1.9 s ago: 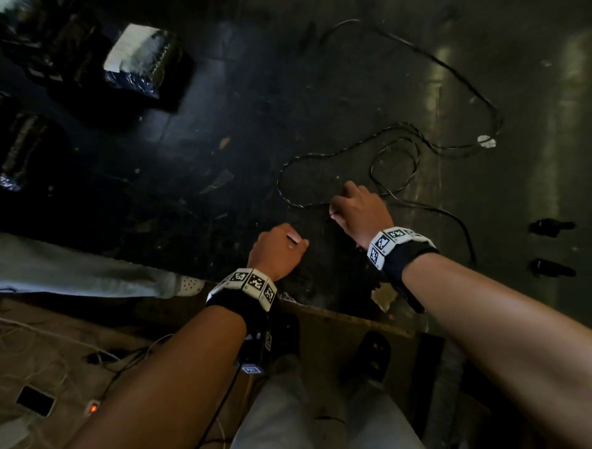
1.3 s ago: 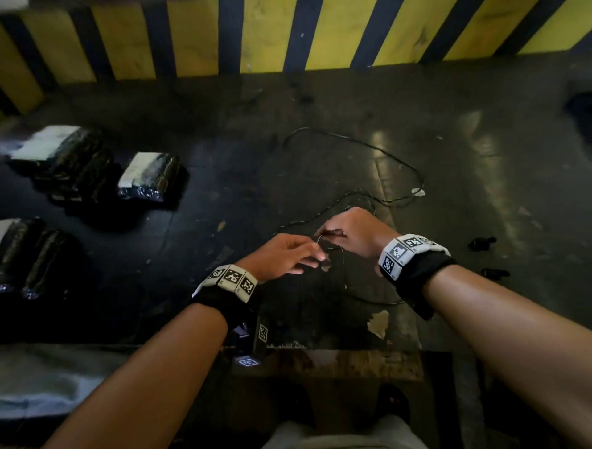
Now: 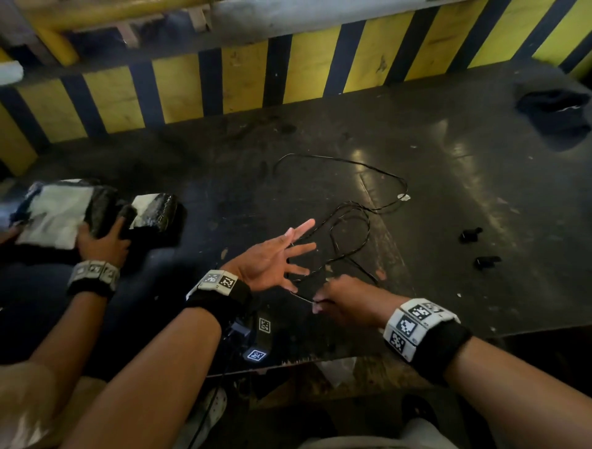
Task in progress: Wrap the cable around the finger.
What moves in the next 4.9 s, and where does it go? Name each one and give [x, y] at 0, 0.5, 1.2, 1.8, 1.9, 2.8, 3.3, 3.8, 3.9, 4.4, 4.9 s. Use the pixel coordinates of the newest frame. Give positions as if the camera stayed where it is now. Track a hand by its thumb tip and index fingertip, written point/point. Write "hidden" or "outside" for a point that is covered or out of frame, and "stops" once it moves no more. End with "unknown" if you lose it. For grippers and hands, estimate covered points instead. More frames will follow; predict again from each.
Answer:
black braided cable: [344, 227] [325, 252] [331, 253] [327, 219] [332, 216] [369, 226] [361, 224] [339, 204] [339, 209] [353, 237] [367, 238]
left hand: [298, 229]/[314, 221] [320, 259]/[339, 257] [319, 248]/[350, 245] [324, 178]/[344, 170] [328, 175]/[342, 168] [371, 209]/[381, 209] [370, 188]/[397, 180] [327, 169]/[341, 161] [325, 177]/[337, 170] [345, 214]/[357, 217] [369, 216]/[378, 219]
right hand: [319, 306]/[315, 314] [323, 232]/[322, 238] [330, 234]/[327, 231] [334, 276]/[331, 280] [341, 270]/[338, 274] [373, 166]/[364, 175] [366, 204]/[366, 210] [359, 256]/[352, 261] [362, 258]/[354, 264] [374, 242]/[374, 252] [360, 180]/[356, 182]

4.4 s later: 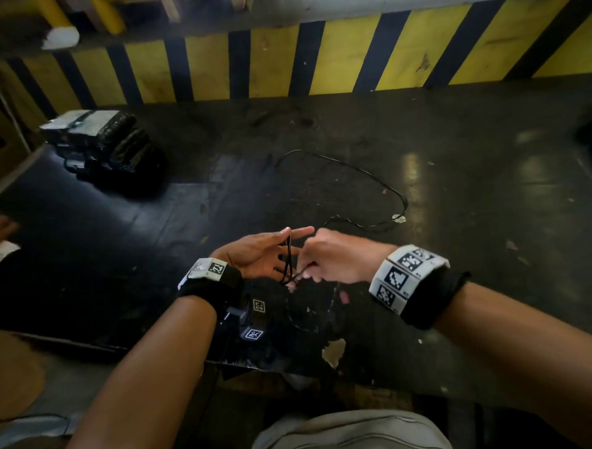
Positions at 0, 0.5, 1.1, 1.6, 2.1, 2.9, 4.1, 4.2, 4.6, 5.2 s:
black braided cable: [289, 259] [302, 263] [291, 233] [272, 216] [267, 238] [285, 263] [257, 223] [260, 229] [267, 250] [274, 253]
left hand: [293, 232]/[311, 236] [308, 241]/[328, 244] [284, 195]/[323, 198] [256, 180]/[286, 173] [261, 209]/[281, 206] [287, 234]/[311, 238] [247, 192]/[268, 184] [253, 200]/[273, 193] [269, 223]/[286, 223] [273, 223]/[299, 222]
right hand: [308, 269]/[306, 280] [306, 200]/[302, 201] [314, 224]/[303, 225] [281, 260]/[278, 270] [273, 267]/[288, 290] [278, 212]/[283, 207] [280, 272]/[274, 278] [283, 271]/[278, 278] [295, 223]/[291, 232] [272, 189]/[268, 189]

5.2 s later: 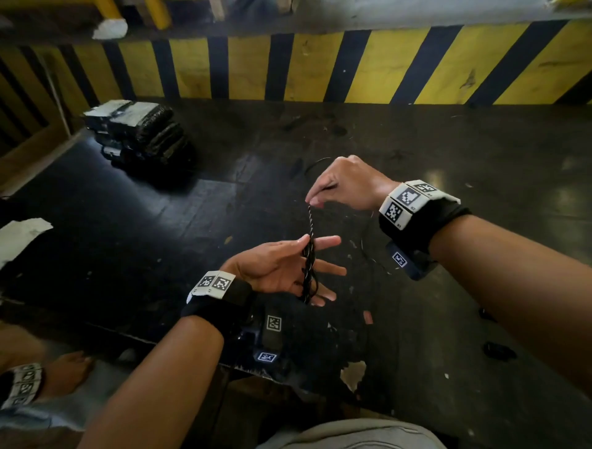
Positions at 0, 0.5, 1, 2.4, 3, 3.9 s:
black braided cable: [309, 268] [297, 214] [288, 221] [306, 256] [290, 220] [293, 268]
left hand: [314, 239]/[337, 239] [290, 182]/[319, 174] [279, 191]/[298, 185] [311, 223]/[344, 221] [280, 186]/[305, 177] [300, 241]/[320, 246]
right hand: [313, 202]/[308, 201] [300, 271]/[296, 276] [293, 275]/[294, 284] [329, 220]/[321, 217] [295, 277]/[291, 281] [308, 210]/[303, 215]

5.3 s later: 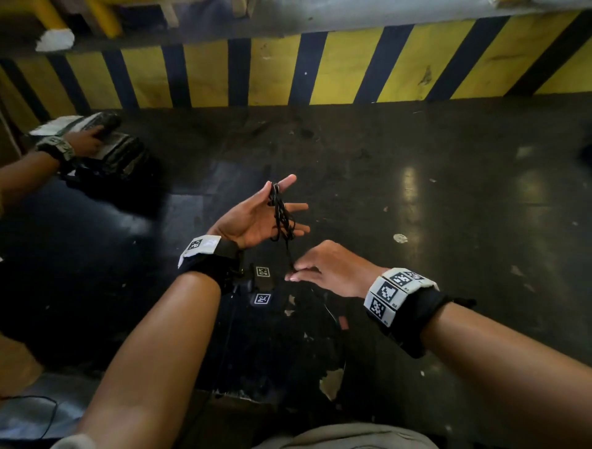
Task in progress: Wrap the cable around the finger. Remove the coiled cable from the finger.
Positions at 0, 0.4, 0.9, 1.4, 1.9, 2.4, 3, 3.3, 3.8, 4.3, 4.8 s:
black braided cable: [281, 215] [279, 259] [242, 275] [243, 272] [258, 205] [248, 227] [265, 273] [265, 271] [249, 220] [253, 226] [258, 227]
left hand: [272, 184]/[296, 180] [288, 232]/[302, 234] [245, 248]/[274, 246] [232, 240]/[268, 242] [239, 171]/[281, 169] [248, 194]/[273, 197] [272, 246]/[298, 252] [261, 245]/[299, 254] [242, 188]/[278, 180] [236, 203]/[242, 207] [229, 206]/[227, 239]
right hand: [292, 276]/[305, 287] [296, 230]/[291, 235] [257, 188]/[255, 191] [268, 193]/[264, 195] [263, 283]/[260, 281] [272, 273]/[262, 270] [283, 202]/[272, 202] [298, 226]/[283, 224] [264, 262]/[254, 249] [273, 253]/[255, 255] [275, 234]/[276, 238]

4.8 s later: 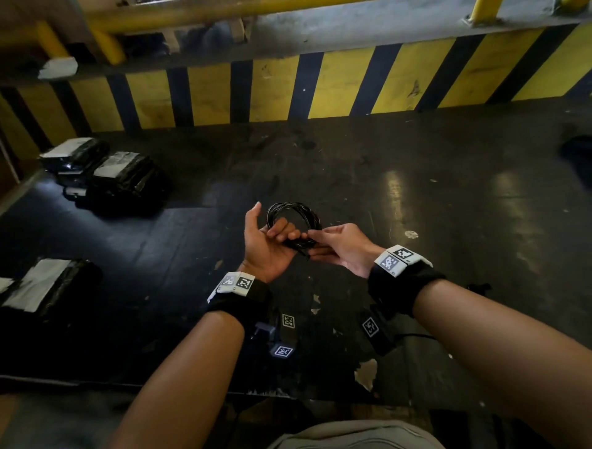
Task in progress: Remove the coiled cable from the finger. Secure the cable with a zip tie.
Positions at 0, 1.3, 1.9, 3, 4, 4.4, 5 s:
black braided cable: [294, 225] [331, 263] [346, 260] [346, 290] [405, 279] [413, 285] [423, 295]
left hand: [267, 207]/[270, 237] [325, 240]/[325, 251] [338, 244]/[340, 251] [339, 276]/[340, 273] [415, 294]/[404, 269] [422, 301]/[414, 278] [435, 312]/[423, 288]
right hand: [310, 231]/[308, 236] [344, 256]/[350, 257] [354, 251]/[355, 249] [350, 278]/[348, 269] [415, 269]/[413, 259] [419, 275]/[420, 268] [506, 295]/[503, 297]

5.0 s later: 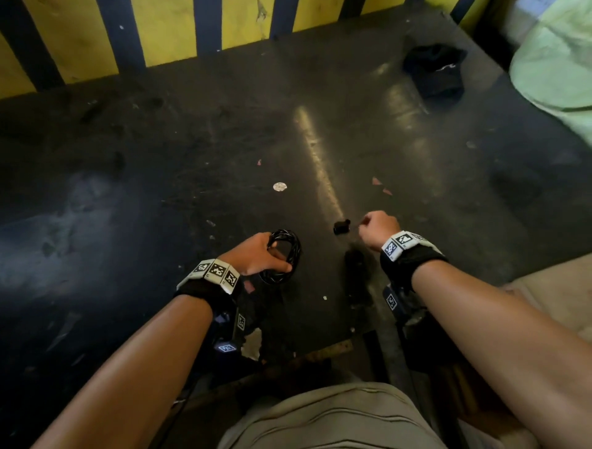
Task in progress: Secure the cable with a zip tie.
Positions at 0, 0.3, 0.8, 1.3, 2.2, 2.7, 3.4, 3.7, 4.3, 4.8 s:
black braided cable: [282, 255] [292, 254] [300, 263] [297, 266] [281, 273] [278, 271] [275, 268] [277, 265] [300, 252] [335, 255]
small black cable tie: [353, 258] [355, 255] [342, 257] [323, 253] [295, 250] [291, 255] [289, 258] [290, 257] hidden hidden
left hand: [291, 270]/[285, 246] [297, 267]/[293, 251] [304, 276]/[298, 257] [300, 283]/[298, 264] [285, 291]/[289, 270] [281, 290]/[284, 271] [285, 286]/[282, 264] [286, 279]/[286, 259] [291, 250]/[291, 248] [323, 257]/[324, 243]
right hand: [359, 227]/[360, 229] [369, 261]/[366, 255] [343, 255]/[341, 254] [322, 250]/[320, 248] [295, 248]/[290, 251] [296, 251]/[287, 252] [291, 259]/[293, 247] [289, 259]/[290, 243] [308, 250]/[308, 236] [346, 251]/[341, 235]

